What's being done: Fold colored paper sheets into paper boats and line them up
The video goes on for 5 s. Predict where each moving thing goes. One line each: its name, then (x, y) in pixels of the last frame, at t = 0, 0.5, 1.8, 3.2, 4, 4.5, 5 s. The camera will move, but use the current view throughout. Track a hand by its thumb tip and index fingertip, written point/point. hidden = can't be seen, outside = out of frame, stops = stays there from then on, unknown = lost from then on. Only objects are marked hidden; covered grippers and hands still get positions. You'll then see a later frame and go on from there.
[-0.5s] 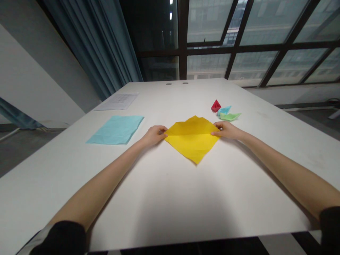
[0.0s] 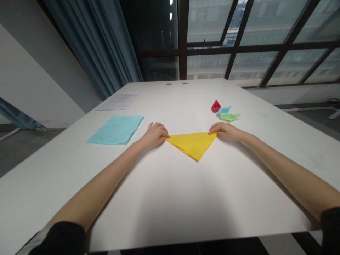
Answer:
yellow paper sheet: (193, 144) (194, 143) (191, 141) (193, 147) (193, 141) (192, 136) (192, 145)
left hand: (164, 137)/(170, 138) (192, 145)/(191, 133) (182, 143)/(179, 130) (174, 125)/(173, 121) (178, 146)/(173, 129) (167, 136)/(169, 132) (163, 136)/(168, 138)
right hand: (217, 132)/(209, 135) (195, 148)/(189, 134) (200, 145)/(198, 146) (195, 133)/(193, 135) (208, 131)/(208, 124) (212, 133)/(210, 131) (218, 133)/(210, 136)

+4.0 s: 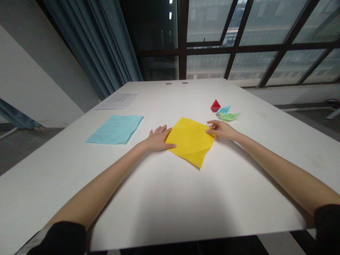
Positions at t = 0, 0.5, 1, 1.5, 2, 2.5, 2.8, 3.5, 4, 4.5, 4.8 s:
yellow paper sheet: (191, 141) (191, 136) (191, 145) (190, 145) (190, 145) (188, 149) (190, 144) (190, 133) (188, 132) (189, 130) (189, 136)
left hand: (176, 146)/(172, 129) (166, 136)/(168, 132) (162, 136)/(167, 138) (189, 149)/(186, 134) unknown
right hand: (207, 131)/(207, 124) (210, 133)/(209, 131) (216, 134)/(208, 136) (192, 153)/(188, 134) (202, 154)/(193, 136) (200, 143)/(196, 138) (201, 128)/(202, 132) (205, 126)/(206, 116) (204, 126)/(202, 120) (205, 124)/(203, 119) (201, 123)/(199, 122)

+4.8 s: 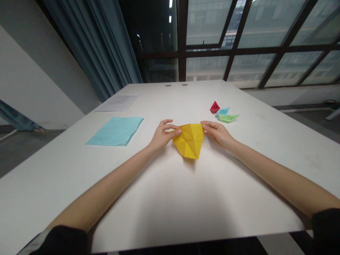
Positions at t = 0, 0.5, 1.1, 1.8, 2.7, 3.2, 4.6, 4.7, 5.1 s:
yellow paper sheet: (190, 140) (190, 145) (194, 147) (190, 136) (190, 140) stops
left hand: (181, 131)/(179, 130) (189, 137)/(186, 127) (189, 135)/(189, 130) (178, 136)/(177, 127) (181, 143)/(183, 142) (176, 140)/(178, 138) (178, 142)/(183, 142) (179, 143)/(184, 143) (181, 140)/(181, 140)
right hand: (202, 126)/(199, 125) (199, 128)/(197, 128) (194, 134)/(193, 129) (199, 134)/(199, 123) (199, 140)/(197, 134) (202, 139)/(199, 135) (196, 144)/(190, 138) (196, 144)/(190, 141) (197, 150)/(193, 151)

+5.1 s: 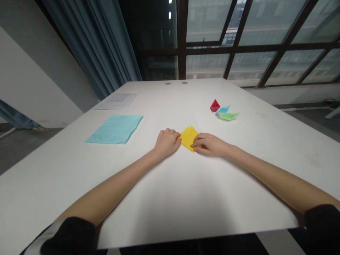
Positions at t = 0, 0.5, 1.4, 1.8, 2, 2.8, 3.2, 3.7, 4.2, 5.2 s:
yellow paper sheet: (189, 138) (189, 137) (188, 134) (189, 138) (190, 138) (192, 144) (192, 144) (190, 143) (191, 131) (190, 136)
left hand: (180, 139)/(180, 139) (183, 139)/(181, 136) (177, 132)/(179, 130) (178, 139)/(180, 134) (178, 138)/(179, 135) (177, 140)/(183, 140) (182, 143)/(186, 145) (185, 142)/(186, 140) (189, 140)/(187, 134) (186, 137)/(185, 130)
right hand: (196, 149)/(192, 150) (193, 146)/(195, 141) (199, 140)/(194, 139) (196, 141)/(192, 140) (199, 138)/(196, 130) (205, 139)/(197, 141) (201, 141)/(191, 141) (198, 150)/(193, 150) (196, 141)/(190, 140) (196, 139)/(191, 132)

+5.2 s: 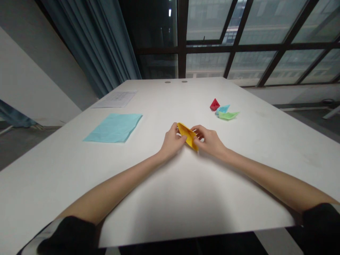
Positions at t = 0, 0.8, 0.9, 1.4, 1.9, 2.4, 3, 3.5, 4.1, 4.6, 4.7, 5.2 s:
yellow paper sheet: (189, 136) (193, 134) (192, 134) (191, 140) (192, 142) (193, 144) (193, 146) (192, 143) (192, 138) (192, 143) stops
left hand: (185, 137)/(184, 130) (186, 133)/(187, 130) (183, 132)/(187, 130) (185, 140)/(189, 137) (188, 148)/(189, 143) (186, 140)/(188, 137) (183, 144)/(190, 143) (182, 141)/(186, 140) (184, 139)/(184, 136) (184, 144)/(189, 145) (184, 145)/(189, 145) (187, 142)/(191, 139)
right hand: (195, 139)/(190, 132) (199, 132)/(194, 128) (199, 132)/(194, 129) (197, 138)/(193, 134) (196, 148)/(194, 139) (196, 138)/(194, 139) (197, 140)/(191, 140) (201, 140)/(192, 139) (200, 136)/(198, 134) (200, 143)/(195, 143) (198, 143)/(195, 142) (196, 142)/(193, 139)

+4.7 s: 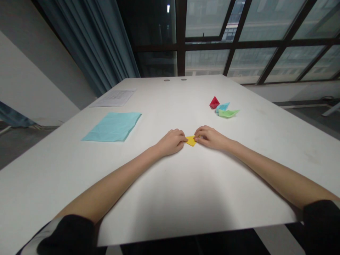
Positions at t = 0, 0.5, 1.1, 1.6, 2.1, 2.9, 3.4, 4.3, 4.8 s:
yellow paper sheet: (191, 141) (192, 141) (188, 131) (190, 130) (190, 129) (189, 138) (191, 128) (189, 130) (192, 135)
left hand: (183, 142)/(188, 142) (186, 139)/(189, 136) (190, 130)/(187, 130) (186, 130)/(186, 125) (187, 129)/(186, 125) (189, 130)/(189, 130) (188, 132)/(186, 126) (185, 131)/(184, 129) (184, 134)/(184, 134)
right hand: (197, 140)/(194, 139) (195, 139)/(192, 136) (190, 133)/(188, 127) (195, 132)/(192, 122) (195, 129)/(193, 126) (193, 131)/(192, 132) (196, 126)/(196, 128) (193, 135)/(194, 134) (196, 139)/(195, 135)

